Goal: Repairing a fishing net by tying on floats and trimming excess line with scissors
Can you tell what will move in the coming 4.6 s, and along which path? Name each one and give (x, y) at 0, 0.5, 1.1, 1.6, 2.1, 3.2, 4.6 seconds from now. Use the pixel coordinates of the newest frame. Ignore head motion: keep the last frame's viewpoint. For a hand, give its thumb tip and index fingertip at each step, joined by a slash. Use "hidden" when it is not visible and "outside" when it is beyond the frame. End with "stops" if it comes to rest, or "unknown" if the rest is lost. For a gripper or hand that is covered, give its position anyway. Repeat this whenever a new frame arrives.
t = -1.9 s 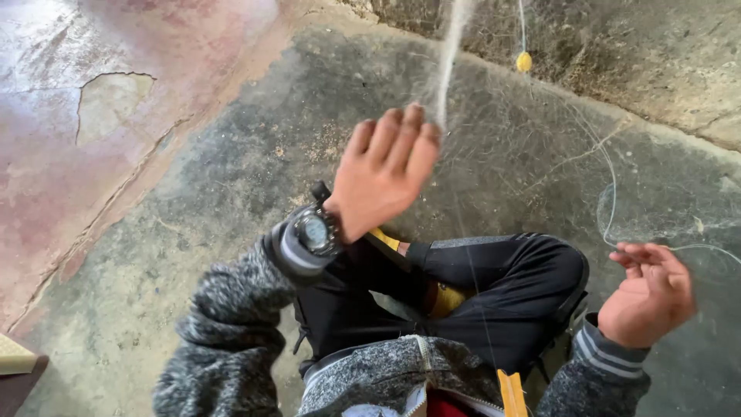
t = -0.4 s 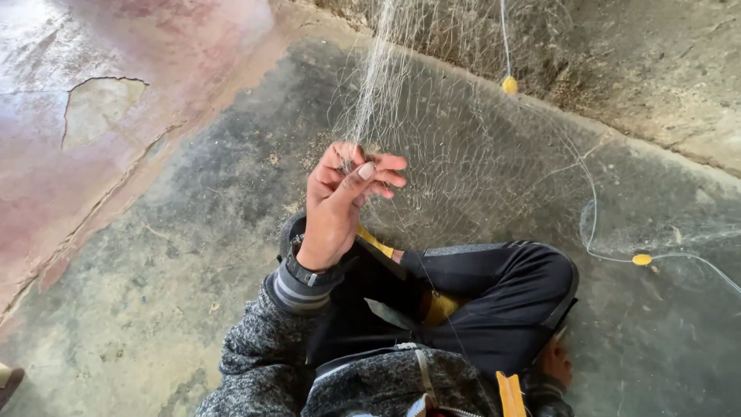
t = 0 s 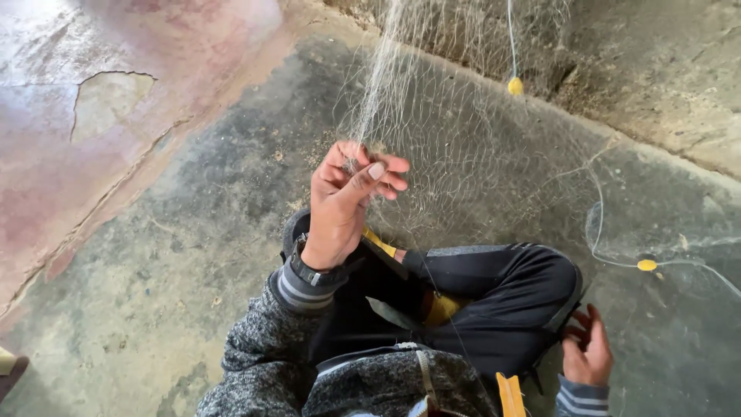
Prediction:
dark-handled scissors: (574, 315) (562, 311) (537, 302) (430, 252) (422, 246) (414, 242) (413, 259)
left hand: (380, 165)/(367, 167) (386, 166)/(372, 167) (393, 173)/(379, 173) (396, 179)/(381, 170) (391, 178)/(379, 169) (390, 183)/(380, 176) (382, 185)/(373, 177)
right hand: (570, 332)/(588, 306) (555, 340)/(561, 320) (523, 330)/(528, 284) (442, 297)/(435, 251) (439, 284)/(429, 238) (427, 279)/(423, 233) (428, 297)/(418, 254)

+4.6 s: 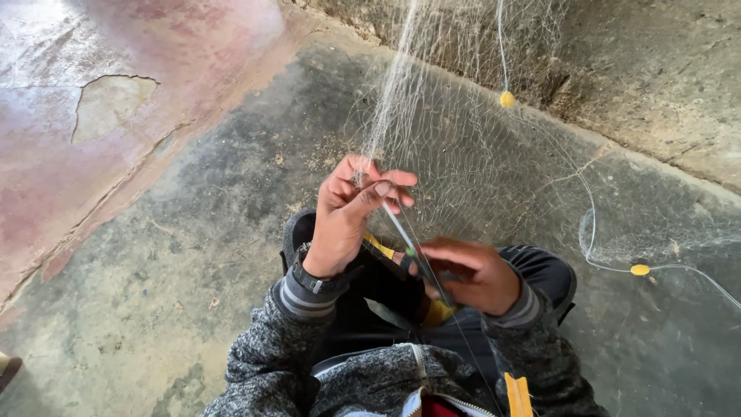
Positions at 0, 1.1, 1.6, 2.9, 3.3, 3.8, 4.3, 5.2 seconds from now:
white nylon fishing net: (417, 116) (411, 116) (384, 110) (431, 116) (426, 120) (425, 126) (422, 126) (428, 130)
dark-handled scissors: (416, 255) hidden hidden (565, 361) stops
left hand: (384, 184)/(376, 177) (344, 185)/(359, 179) (330, 191)/(341, 178) (350, 187)/(355, 181) (375, 175)/(384, 162) (358, 197)/(371, 199) (362, 206)/(372, 201) (369, 221)/(380, 216)
right hand: (429, 295)/(419, 253) (533, 224)/(542, 200) (391, 172)/(390, 166) (486, 194)/(489, 187) (472, 197)/(475, 190) (475, 196)/(476, 187) (467, 193)/(467, 186) (466, 196)/(467, 188)

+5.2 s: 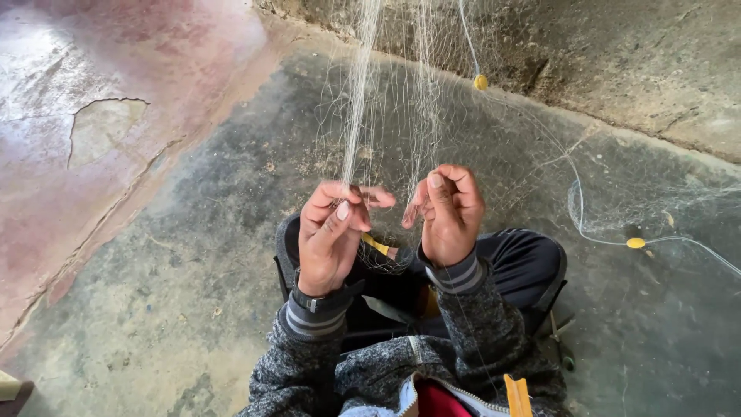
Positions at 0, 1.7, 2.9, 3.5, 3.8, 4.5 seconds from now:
white nylon fishing net: (394, 116) (377, 126) (370, 129) (365, 129) (369, 129) (371, 128)
yellow netting needle: (518, 396) (494, 391) (387, 215) (372, 204) (372, 209) (383, 216)
left hand: (343, 207)/(354, 203) (338, 227)/(342, 218) (353, 226)/(345, 212) (351, 230)/(345, 216) (350, 233)/(347, 221) (346, 223)/(350, 215)
right hand: (440, 179)/(441, 170) (515, 407)/(479, 402) (387, 215)/(382, 181) (376, 210)/(375, 181) (366, 209)/(360, 186) (386, 207)/(376, 202)

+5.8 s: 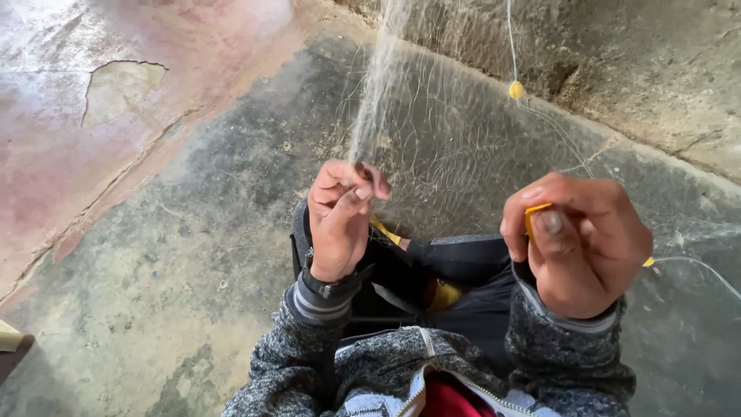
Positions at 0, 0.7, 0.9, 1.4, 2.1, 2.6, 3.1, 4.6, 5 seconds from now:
white nylon fishing net: (405, 110) (395, 108) (395, 109) (401, 111) (405, 106) (397, 111) (392, 110) (385, 107) (393, 96)
yellow netting needle: (535, 218) (445, 203) (450, 205) (442, 213) (472, 294) (475, 241) (465, 246) (416, 202) (415, 203)
left hand: (365, 187)/(365, 186) (341, 189)/(344, 181) (337, 192)/(341, 183) (342, 215)/(352, 197) (379, 189)/(358, 197) (358, 199)/(340, 202) (349, 207)/(335, 204) (301, 220)/(322, 212) (313, 226)/(344, 209)
right hand: (546, 219)/(534, 200) (446, 192)/(432, 186) (452, 194)/(439, 187) (445, 203)/(432, 199) (485, 303)/(477, 281) (482, 247)/(467, 236) (475, 256)/(460, 245) (426, 203)/(414, 198) (424, 205)/(412, 199)

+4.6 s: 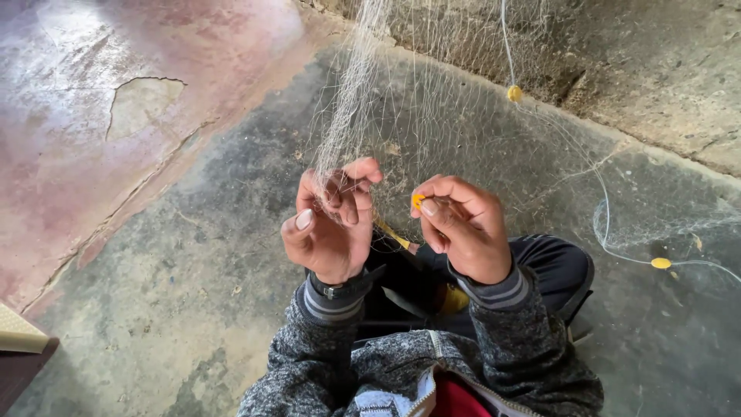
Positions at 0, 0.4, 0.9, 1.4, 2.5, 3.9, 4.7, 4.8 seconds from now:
white nylon fishing net: (388, 114) (394, 102) (420, 95) (409, 89) (395, 93) (402, 91) (395, 98) (397, 98)
yellow netting needle: (419, 203) (419, 203) (507, 250) (462, 133) (408, 172) (377, 175) (478, 146) (456, 154)
left hand: (310, 220)/(329, 212) (321, 223)/(350, 208) (383, 202)/(379, 198) (360, 198)/(373, 193) (358, 175)/(364, 174) (359, 174)/(370, 176) (351, 196)/(361, 192) (351, 201)/(361, 192)
right hand: (429, 204)/(418, 199) (427, 205)/(416, 200) (521, 248)/(504, 237) (479, 128)/(461, 105) (412, 165)/(413, 173) (386, 177)/(366, 153) (455, 141)/(453, 139) (434, 153)/(430, 150)

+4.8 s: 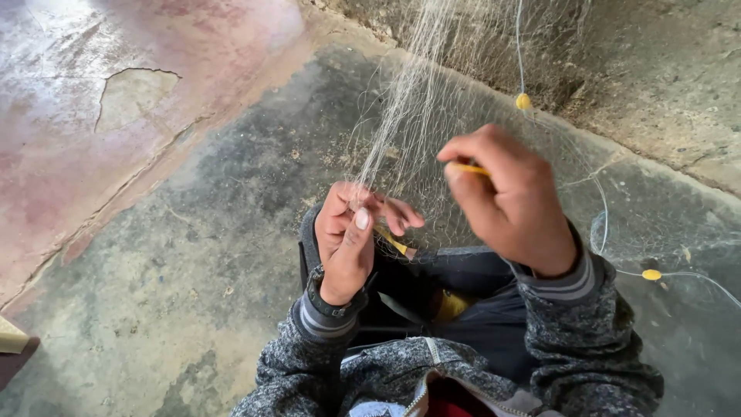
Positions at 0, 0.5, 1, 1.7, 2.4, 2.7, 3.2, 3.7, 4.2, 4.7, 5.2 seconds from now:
white nylon fishing net: (415, 110) (418, 116) (412, 119) (405, 118) (405, 111) (413, 112) (412, 114) (414, 114) (428, 120) (423, 126) (426, 134)
yellow netting needle: (472, 169) (432, 215) (456, 175) (446, 176) (447, 178) (460, 174) (480, 170) (474, 174) (480, 167) (477, 160) (481, 155)
left hand: (362, 215)/(372, 205) (359, 222)/(374, 213) (349, 228)/(369, 216) (338, 229)/(374, 220) (333, 239)/(368, 215) (343, 245)/(379, 219) (345, 250)/(381, 217) (335, 248)/(382, 218) (354, 256)/(395, 224) (352, 261)/(399, 228) (352, 271)/(402, 243)
right hand: (450, 167)/(445, 164) (432, 212)/(407, 213) (451, 172)/(430, 161) (432, 162)/(425, 161) (432, 162)/(425, 161) (443, 156)/(435, 156) (459, 151)/(453, 146) (450, 161)/(445, 156) (464, 149)/(456, 148) (459, 141)/(455, 141) (464, 134)/(455, 135)

